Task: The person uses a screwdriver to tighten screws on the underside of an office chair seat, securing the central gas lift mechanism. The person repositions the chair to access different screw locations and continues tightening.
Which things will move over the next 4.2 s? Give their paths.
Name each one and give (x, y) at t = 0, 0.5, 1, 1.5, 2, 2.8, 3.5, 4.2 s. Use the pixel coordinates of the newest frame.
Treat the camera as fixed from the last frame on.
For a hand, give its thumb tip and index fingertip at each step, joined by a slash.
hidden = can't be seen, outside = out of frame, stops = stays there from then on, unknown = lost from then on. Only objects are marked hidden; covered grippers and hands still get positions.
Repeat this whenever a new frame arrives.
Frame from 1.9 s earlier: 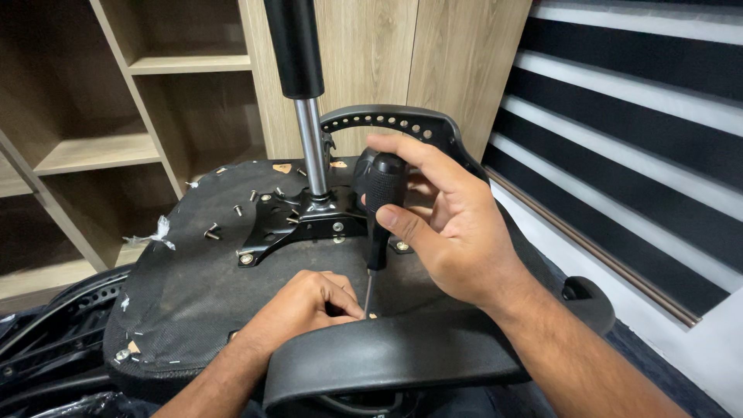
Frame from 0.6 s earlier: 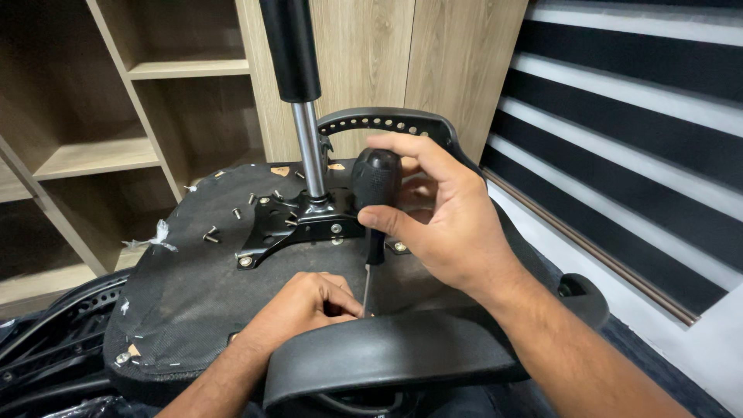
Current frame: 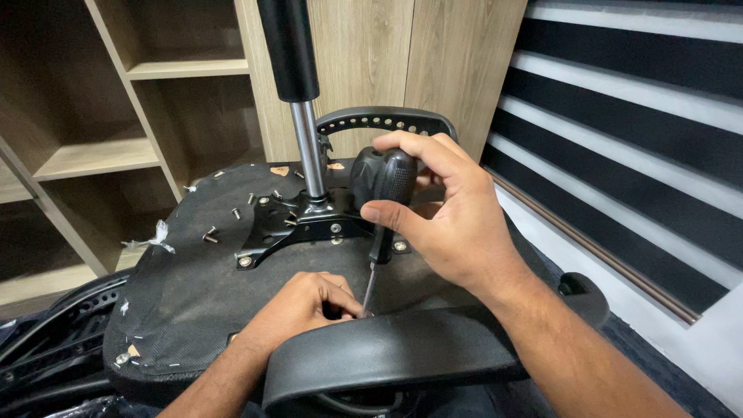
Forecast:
black-handled screwdriver: (387, 223) (381, 227) (386, 223) (387, 223) (421, 212) (458, 226) (384, 218) (384, 193)
black office chair: (313, 251) (313, 251) (313, 251) (313, 251) (313, 251) (329, 238) (341, 237) (284, 249)
left hand: (356, 324)/(366, 318) (360, 328)/(366, 318) (356, 324)/(370, 315) (353, 317)/(368, 311) (339, 319)/(351, 302) (317, 278)/(320, 270) (293, 257)/(317, 246) (289, 380)/(286, 378)
right hand: (361, 217)/(371, 148) (365, 221)/(369, 150) (364, 210)/(372, 142) (364, 212)/(378, 156) (407, 187)/(417, 143) (463, 186)/(476, 153) (380, 189)/(416, 156) (359, 174)/(379, 127)

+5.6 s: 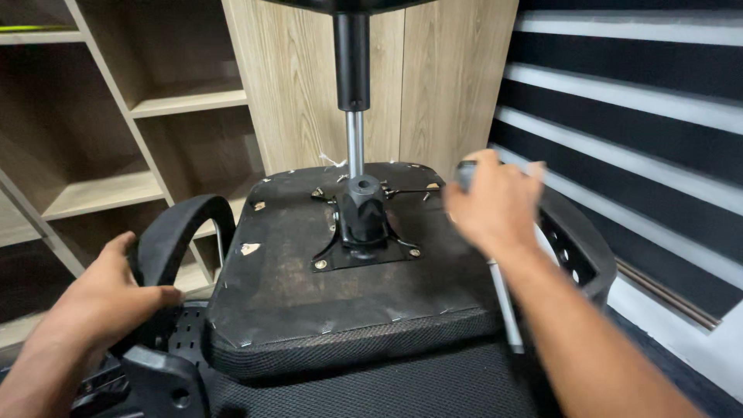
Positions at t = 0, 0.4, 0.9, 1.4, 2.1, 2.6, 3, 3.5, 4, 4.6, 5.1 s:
black-handled screwdriver: (490, 255) (564, 242) (579, 254) (563, 259) (358, 175) (313, 182) (311, 183) (303, 190) stops
left hand: (176, 297)/(122, 231) (162, 293)/(128, 237) (160, 291)/(128, 232) (165, 275)/(122, 212) (327, 264)/(307, 229) (320, 256)/(310, 236) (315, 257)/(310, 238) (313, 258)/(309, 237) stops
right hand: (452, 186)/(473, 164) (525, 202)/(529, 209) (525, 224)/(536, 213) (504, 212)/(534, 199) (359, 111)/(349, 127) (312, 115)/(302, 147) (308, 122)/(300, 152) (299, 113)/(288, 140) (281, 115)/(290, 143) (280, 107)/(280, 139) (282, 127)/(286, 150)

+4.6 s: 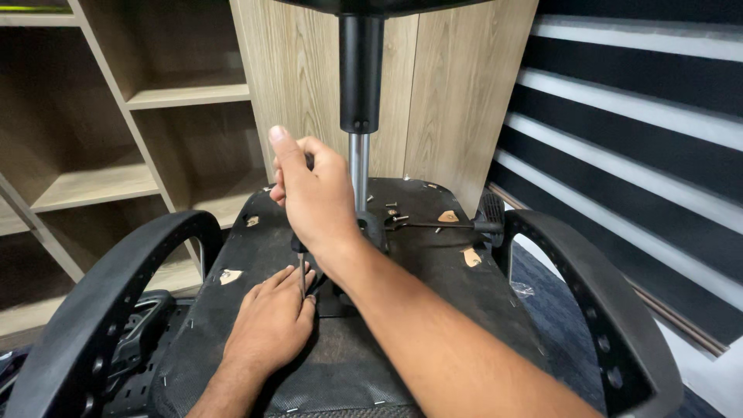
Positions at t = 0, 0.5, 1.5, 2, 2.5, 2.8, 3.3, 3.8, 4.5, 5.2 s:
black-handled screwdriver: (298, 236) (297, 230) (297, 227) (301, 219) (294, 220) (294, 217) (283, 223) (303, 222) (311, 216) (308, 215)
right hand: (276, 129)/(277, 166) (279, 152)/(283, 183) (278, 159)/(281, 180) (268, 174)/(284, 148) (271, 181)/(263, 149) (273, 166)/(255, 147) (259, 185)/(243, 151) (262, 176)/(282, 152) (290, 162)/(290, 147) (305, 155)/(285, 141)

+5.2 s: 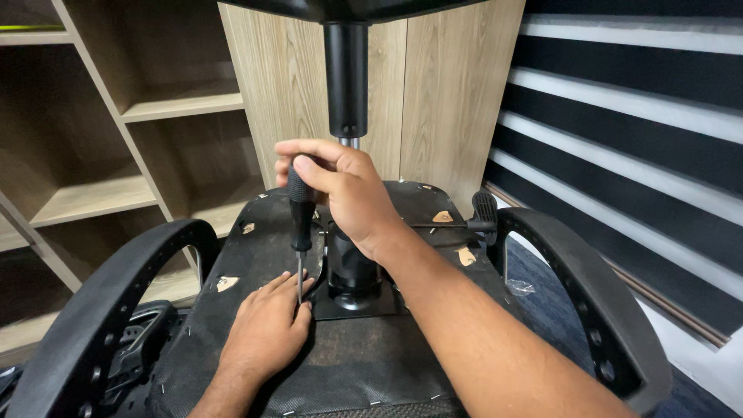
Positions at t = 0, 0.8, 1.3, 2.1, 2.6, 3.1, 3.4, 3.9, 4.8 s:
right hand: (297, 162)/(277, 149) (276, 165)/(280, 157) (288, 160)/(283, 158) (319, 152)/(294, 150) (298, 156)/(283, 146) (294, 151)/(283, 149) (322, 146)/(296, 150) (319, 146)/(290, 145) (295, 149)/(282, 147)

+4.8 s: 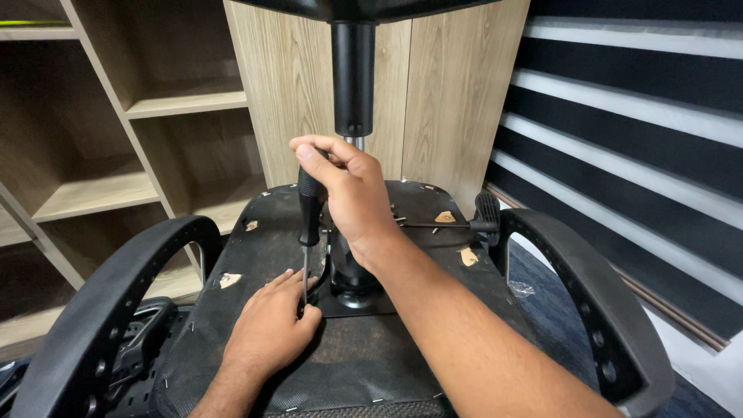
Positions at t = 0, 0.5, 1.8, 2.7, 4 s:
right hand: (301, 147)/(288, 144) (300, 148)/(290, 150) (320, 144)/(293, 149) (307, 145)/(294, 148) (282, 153)/(272, 157)

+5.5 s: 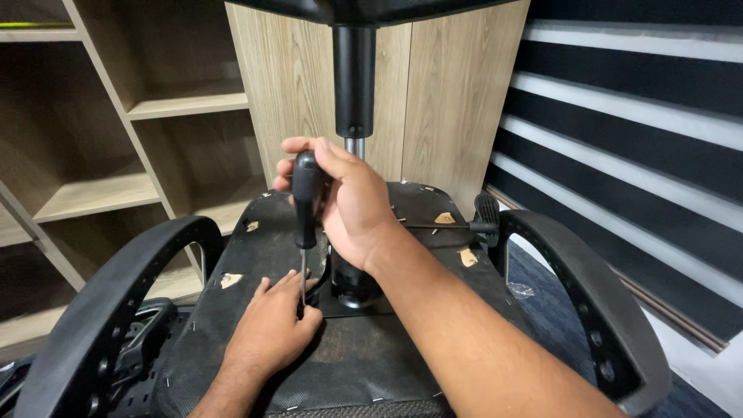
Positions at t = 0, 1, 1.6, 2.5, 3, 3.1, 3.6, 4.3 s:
left hand: (311, 309)/(309, 278) (310, 309)/(309, 276) (310, 308)/(308, 278) (310, 309)/(305, 276) (310, 310)/(306, 274) (310, 309)/(306, 277) (311, 298)/(309, 281) (313, 294)/(298, 270)
right hand: (319, 139)/(286, 143) (280, 158)/(276, 161) (290, 148)/(282, 157) (304, 144)/(272, 149) (313, 141)/(283, 146) (309, 138)/(288, 148) (302, 140)/(269, 147) (294, 151)/(289, 154)

